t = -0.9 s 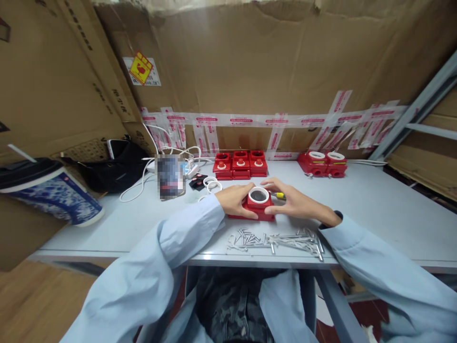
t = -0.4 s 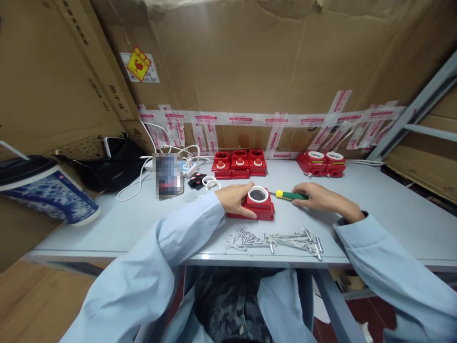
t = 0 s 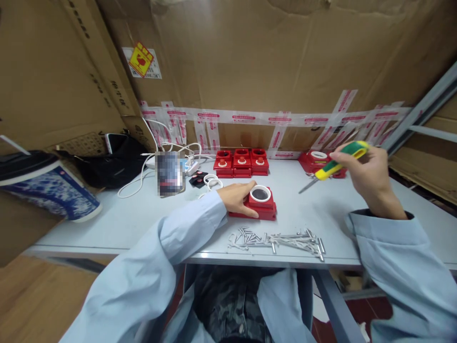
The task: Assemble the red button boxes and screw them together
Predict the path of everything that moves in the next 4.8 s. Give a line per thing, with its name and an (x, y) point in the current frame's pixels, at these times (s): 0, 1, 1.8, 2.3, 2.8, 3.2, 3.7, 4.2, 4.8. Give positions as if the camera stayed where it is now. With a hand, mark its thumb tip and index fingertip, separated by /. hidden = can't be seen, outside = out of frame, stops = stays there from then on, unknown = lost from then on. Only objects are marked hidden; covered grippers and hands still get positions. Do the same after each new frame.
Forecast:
green and yellow screwdriver: (329, 170) (282, 199) (285, 197) (288, 193) (288, 191) (285, 191) (311, 173) (304, 171) (301, 171)
small silver screw: hidden hidden (266, 232) (264, 228) (261, 226) (257, 225) (275, 197) (271, 189) (270, 189)
right hand: (327, 157)/(330, 158) (272, 187)/(280, 191) (277, 182)/(285, 186) (285, 174)/(290, 180) (287, 173)/(290, 177) (286, 175)/(289, 178) (319, 155)/(322, 160) (312, 154)/(314, 160) (308, 156)/(311, 162)

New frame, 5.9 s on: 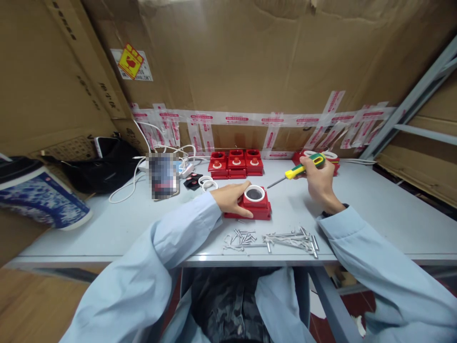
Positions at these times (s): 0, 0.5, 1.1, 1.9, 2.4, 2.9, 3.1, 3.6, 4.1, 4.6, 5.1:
green and yellow screwdriver: (295, 171) (290, 173) (269, 166) (268, 166) (270, 167) (272, 167) (272, 166) (270, 166) (271, 168) (267, 170) (271, 168)
left hand: (254, 218)/(250, 195) (253, 218)/(250, 195) (253, 218)/(251, 194) (253, 218)/(250, 193) (253, 218)/(250, 194) (253, 218)/(251, 193) (254, 218)/(252, 193) (255, 217)/(262, 189) stops
right hand: (300, 157)/(304, 162) (293, 158)/(298, 161) (269, 154)/(262, 142) (266, 148)/(263, 142) (267, 151)/(262, 141) (269, 152)/(269, 142) (272, 154)/(266, 139) (264, 157)/(267, 139) (265, 155)/(267, 140) (262, 155)/(262, 144) (266, 150)/(266, 140)

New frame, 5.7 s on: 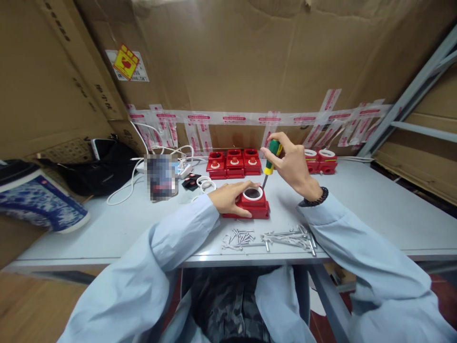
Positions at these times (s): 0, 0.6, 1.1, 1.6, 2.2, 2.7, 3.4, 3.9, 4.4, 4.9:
red button box with white ring: (251, 203) (251, 203) (251, 203) (250, 199) (241, 194) (244, 195) stops
green and yellow screwdriver: (269, 167) (266, 167) (268, 169) (279, 171) (250, 195) (280, 172) (279, 172) (275, 175) (268, 172) (266, 173)
small silver screw: hidden hidden hidden hidden (238, 220) (255, 196) (257, 196) (258, 197) (258, 198) hidden
left hand: (252, 218)/(259, 188) (247, 220)/(259, 187) (246, 220)/(259, 188) (246, 215)/(258, 184) (241, 208)/(252, 179) (241, 211)/(252, 181) (241, 211)/(252, 182) (242, 211)/(252, 181) (249, 205)/(252, 182) (248, 205)/(252, 182)
right hand: (263, 149)/(265, 142) (260, 156)/(259, 142) (262, 154)/(266, 149) (275, 150)/(286, 147) (245, 185)/(253, 178) (278, 153)/(291, 151) (278, 153)/(290, 151) (268, 160)/(278, 157) (262, 155)/(264, 149) (262, 155)/(262, 147)

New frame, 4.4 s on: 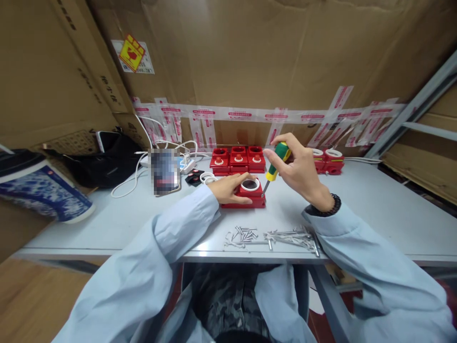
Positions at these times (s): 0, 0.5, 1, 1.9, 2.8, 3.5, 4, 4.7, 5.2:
right hand: (268, 152)/(270, 146) (268, 152)/(269, 144) (270, 154)/(264, 143) (263, 162)/(268, 144) (267, 163)/(265, 145) (260, 165)/(266, 143) (269, 169)/(269, 147) (269, 171)/(271, 149) (264, 160)/(276, 150)

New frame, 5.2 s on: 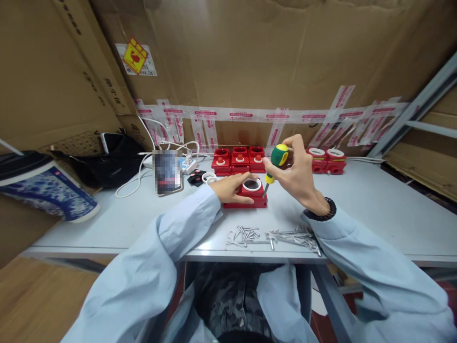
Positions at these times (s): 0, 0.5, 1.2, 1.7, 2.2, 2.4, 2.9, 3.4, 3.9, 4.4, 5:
green and yellow screwdriver: (272, 172) (275, 169) (279, 165) (263, 192) (262, 194) (263, 192) (274, 171) (270, 173) (272, 174) (269, 176) (260, 176)
small silver screw: hidden hidden hidden (258, 228) (258, 228) (257, 227) (253, 201) (251, 200) (251, 201) hidden hidden
left hand: (253, 203)/(258, 179) (260, 199)/(258, 175) (245, 201)/(253, 180) (245, 202)/(254, 177) (245, 201)/(252, 171) stops
right hand: (265, 160)/(278, 150) (270, 157)/(282, 148) (277, 152)/(291, 142) (253, 186)/(264, 170) (252, 188)/(262, 172) (255, 185)/(265, 169) (271, 158)/(289, 146) (265, 165)/(282, 151) (268, 161)/(280, 152) (264, 164)/(272, 149) (257, 172)/(258, 142)

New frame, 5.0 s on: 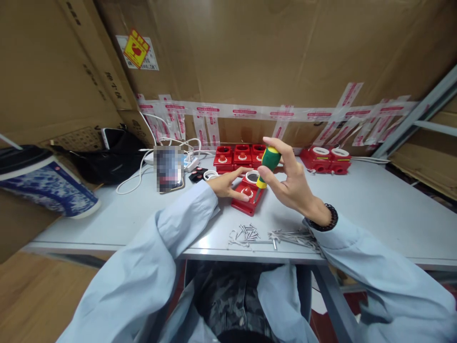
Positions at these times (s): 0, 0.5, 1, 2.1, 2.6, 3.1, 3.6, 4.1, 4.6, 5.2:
right hand: (261, 170)/(264, 140) (266, 163)/(262, 139) (261, 169)/(260, 142) (256, 176)/(264, 150) (255, 174)/(262, 147) (254, 176)/(259, 146) (257, 169)/(263, 152) (254, 171)/(260, 147) (261, 164)/(267, 147) (260, 172)/(266, 150)

